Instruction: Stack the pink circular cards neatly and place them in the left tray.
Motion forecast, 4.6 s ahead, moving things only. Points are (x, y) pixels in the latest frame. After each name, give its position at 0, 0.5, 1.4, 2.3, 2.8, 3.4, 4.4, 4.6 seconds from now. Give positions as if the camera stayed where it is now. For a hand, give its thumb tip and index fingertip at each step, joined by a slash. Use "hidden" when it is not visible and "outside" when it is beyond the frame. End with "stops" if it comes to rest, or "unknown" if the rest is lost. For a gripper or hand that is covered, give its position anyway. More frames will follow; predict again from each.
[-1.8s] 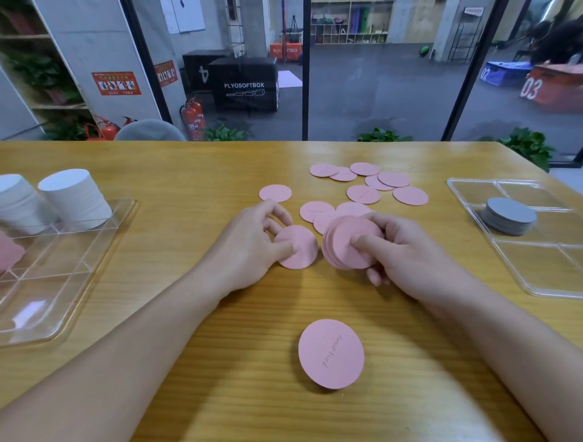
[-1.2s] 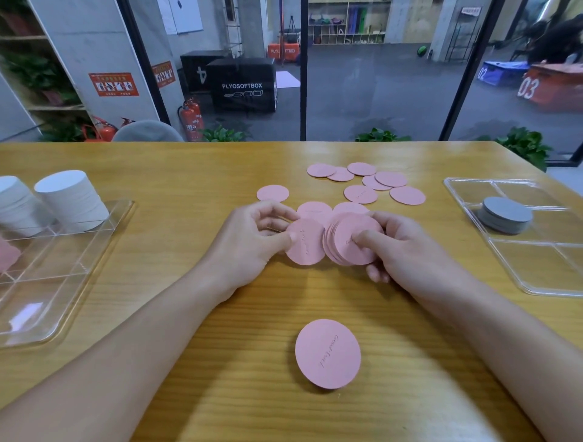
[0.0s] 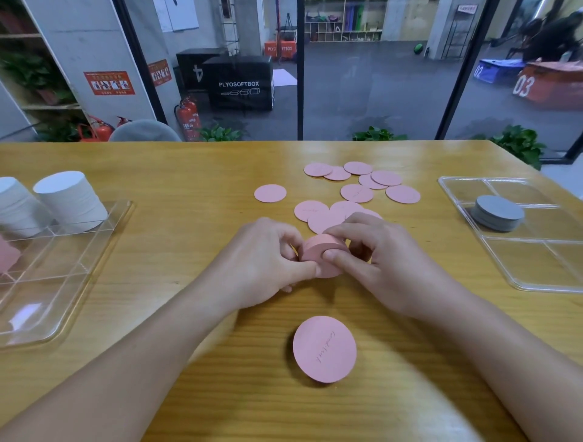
small bunch of pink circular cards: (323, 254) (326, 292) (328, 340) stops
pink circular card: (363, 219) (363, 219) (351, 213) (352, 299) stops
pink circular card: (324, 222) (324, 222) (324, 222) (324, 222) (324, 222) (324, 222) (319, 288) (321, 289)
pink circular card: (270, 193) (270, 193) (274, 190) (300, 234) (300, 234) hidden hidden hidden
pink circular card: (311, 211) (311, 211) (311, 211) (303, 255) (303, 255) (291, 277) (292, 257) (292, 257)
pink circular card: (357, 193) (357, 193) (357, 193) (349, 204) (336, 233) stops
pink circular card: (318, 170) (318, 170) hidden hidden (305, 201) (294, 222) (300, 218) (300, 218)
pink circular card: (386, 178) (386, 178) (386, 178) (345, 163) (337, 171) hidden (348, 204) (348, 204)
pink circular card: (358, 168) (358, 168) (358, 168) (337, 170) (324, 172) hidden (338, 195) (338, 195)
left hand: (315, 268)/(303, 265) (306, 273)/(301, 292) (314, 205)/(302, 188) (336, 188)/(340, 180) (310, 208)/(322, 204) (303, 242)/(302, 228) (327, 299)/(327, 282) (327, 303)/(332, 280)
right hand: (331, 254)/(325, 244) (343, 282)/(336, 290) (339, 224)/(353, 205) (345, 191)/(347, 180) (333, 190)/(337, 179) (327, 198)/(331, 212) (350, 322)/(351, 284) (360, 313)/(367, 279)

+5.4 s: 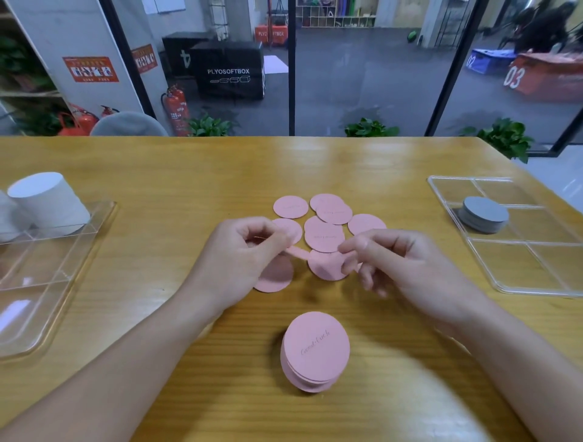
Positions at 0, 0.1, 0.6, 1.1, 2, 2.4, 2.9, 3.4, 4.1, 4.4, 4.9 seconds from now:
pink circular card: (344, 258) (347, 265) (348, 261) (344, 270) (349, 258) (350, 256) (344, 267) (345, 269) (341, 272) (349, 269) (352, 266)
pink circular card: (295, 252) (300, 252) (315, 263) hidden hidden hidden hidden hidden hidden hidden hidden
pink circular card: hidden hidden hidden (264, 260) (297, 264) (313, 268) hidden hidden hidden hidden hidden
pink circular card: (272, 273) (272, 273) (272, 273) (272, 273) (272, 273) (272, 273) (272, 273) (280, 271) (322, 278) hidden hidden
pink circular card: (324, 237) (324, 237) (324, 237) (324, 237) (324, 237) (324, 237) (324, 237) (324, 237) (324, 237) (325, 236) (304, 252)
left hand: (287, 235)/(284, 250) (292, 250)/(288, 246) (299, 250)/(306, 235) (282, 267)/(270, 241) (279, 242)/(282, 253) (296, 263)/(298, 244) (281, 250)/(282, 243) (296, 284)/(278, 255) (300, 258)/(318, 263) (304, 240)/(319, 233) (305, 265)/(298, 240)
right hand: (356, 240)/(345, 260) (355, 244)/(347, 260) (343, 264)/(343, 237) (343, 268)/(345, 270) (350, 254)/(353, 264) (352, 251)/(357, 261) (344, 263)/(354, 276) (345, 263)/(353, 276) (342, 268)/(335, 271) (349, 263)/(349, 271) (353, 260)/(352, 268)

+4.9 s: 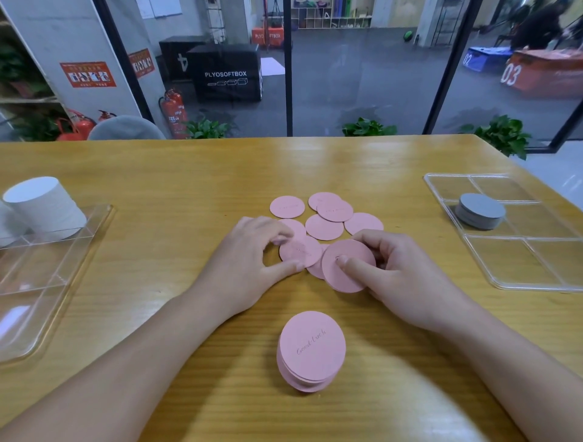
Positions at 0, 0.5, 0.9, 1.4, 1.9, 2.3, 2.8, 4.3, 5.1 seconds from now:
pink circular card: (349, 265) (353, 255) (341, 270) (355, 263) (351, 264) (341, 267) (342, 269) (344, 264) (362, 248)
pink circular card: (301, 252) (297, 257) (319, 270) hidden hidden hidden hidden hidden hidden
pink circular card: (318, 262) (318, 262) (314, 267) (309, 272) (304, 275) (318, 267) hidden hidden hidden
pink circular card: (289, 230) (289, 230) (289, 230) (289, 230) (289, 230) (291, 238) (293, 246) hidden hidden
pink circular card: (287, 206) (287, 206) (287, 206) (287, 206) (287, 206) (287, 206) (287, 206) (287, 206) (296, 226)
left hand: (301, 265)/(294, 240) (288, 247)/(284, 239) (299, 254)/(322, 249) (312, 278)/(300, 270) (303, 267)/(297, 258) (300, 252)/(315, 252) (295, 255)/(288, 254) (293, 229)/(306, 225) (284, 210)/(283, 218)
right hand: (348, 258)/(348, 267) (353, 249)/(353, 259) (343, 263)/(337, 267) (354, 255)/(361, 268) (352, 257)/(358, 270) (341, 261)/(335, 264) (342, 263)/(345, 273) (343, 255)/(341, 266) (363, 240)/(360, 254)

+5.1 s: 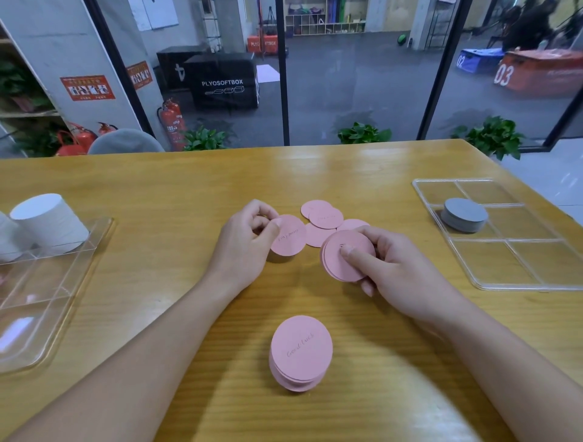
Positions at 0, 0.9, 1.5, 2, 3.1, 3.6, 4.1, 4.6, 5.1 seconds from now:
pink circular card: (349, 255) (396, 245) (395, 253) (377, 253) (364, 267) (369, 256) (361, 264) (361, 262) (364, 260)
pink circular card: (318, 235) (358, 265) (337, 249) (346, 264) hidden hidden hidden hidden hidden
pink circular card: (326, 217) (326, 217) (326, 217) (326, 217) (324, 236) (333, 255) hidden hidden hidden
pink circular card: (315, 209) (315, 209) (315, 209) (315, 209) (315, 209) (315, 209) (315, 209) (315, 219) (327, 245)
left hand: (276, 221)/(274, 228) (344, 250)/(351, 241) (324, 237)/(325, 238) (334, 253)/(335, 234) (329, 251)/(322, 225) (327, 237)/(330, 238) (313, 223)/(325, 223) (317, 230)/(306, 212) (310, 238)/(317, 238)
right hand: (349, 247)/(348, 260) (394, 237)/(385, 244) (397, 245)/(385, 251) (380, 245)/(374, 248) (365, 259)/(362, 260) (372, 249)/(373, 250) (364, 258)/(363, 267) (363, 256)/(362, 265) (367, 253)/(365, 264)

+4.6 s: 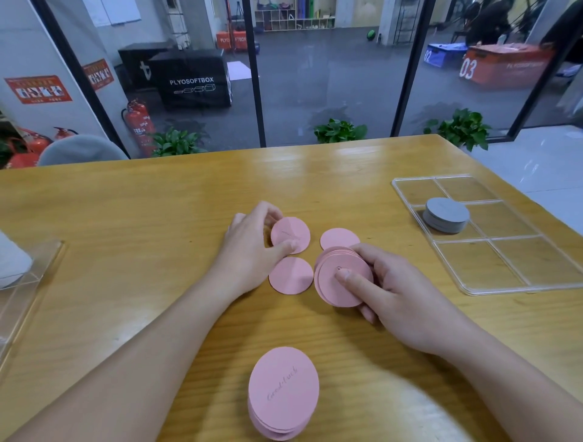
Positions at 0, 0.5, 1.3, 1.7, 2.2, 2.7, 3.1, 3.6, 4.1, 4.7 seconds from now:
pink circular card: (291, 235) (304, 277) hidden hidden hidden hidden hidden hidden hidden hidden
pink circular card: (291, 275) (291, 275) (290, 275) (291, 267) (292, 266) (314, 276) hidden hidden hidden hidden
pink circular card: (340, 241) (340, 241) (340, 241) (340, 241) (340, 241) (340, 241) (341, 240) (304, 264) (297, 251) (303, 269)
left hand: (295, 242)/(282, 222) (287, 253)/(295, 253) (290, 280)/(289, 254) (284, 261)/(282, 251) (286, 266)/(282, 243) (299, 259)/(307, 259) (303, 252)/(334, 244) (301, 269)/(294, 251) (287, 249)/(287, 244) (293, 257)/(296, 249)
right hand: (346, 272)/(346, 280) (350, 268)/(349, 280) (347, 271)/(345, 282) (347, 270)/(346, 281) (348, 269)/(344, 278) (342, 276)/(334, 279) (344, 272)/(340, 278) (343, 274)/(340, 280) (348, 268)/(342, 275) (348, 267)/(340, 274)

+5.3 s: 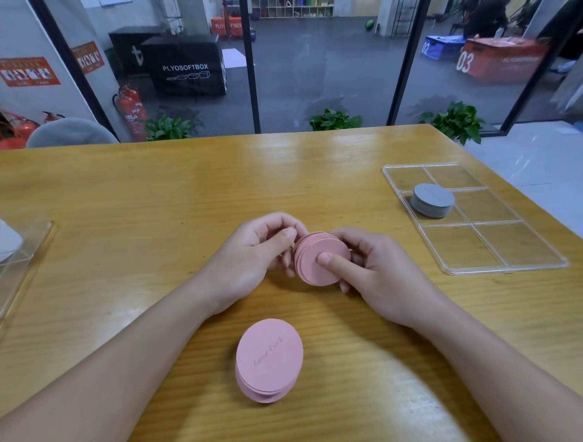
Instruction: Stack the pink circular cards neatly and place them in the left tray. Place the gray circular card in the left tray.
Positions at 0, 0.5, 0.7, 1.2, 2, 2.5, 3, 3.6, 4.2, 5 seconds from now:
stack of pink circular cards: (269, 360) (269, 360) (269, 360) (269, 360) (272, 355) (250, 322) (241, 327) (239, 335) (76, 319) outside
pink circular card: (322, 259) (305, 263) (299, 262) (270, 336) hidden hidden hidden hidden hidden hidden
left hand: (291, 232)/(301, 243) (297, 285)/(286, 280) (289, 280)/(282, 277) (244, 313)/(250, 313) (248, 359)/(235, 384) (239, 368)/(230, 311) (237, 364)/(195, 276) (222, 373)/(228, 320) outside outside
right hand: (325, 257)/(320, 254) (302, 279)/(313, 269) (311, 264)/(311, 249) (297, 315)/(307, 343) (270, 377)/(284, 365) (254, 365)/(247, 294) (240, 374)/(249, 286) (242, 375)/(234, 328) (43, 334)/(68, 307) outside

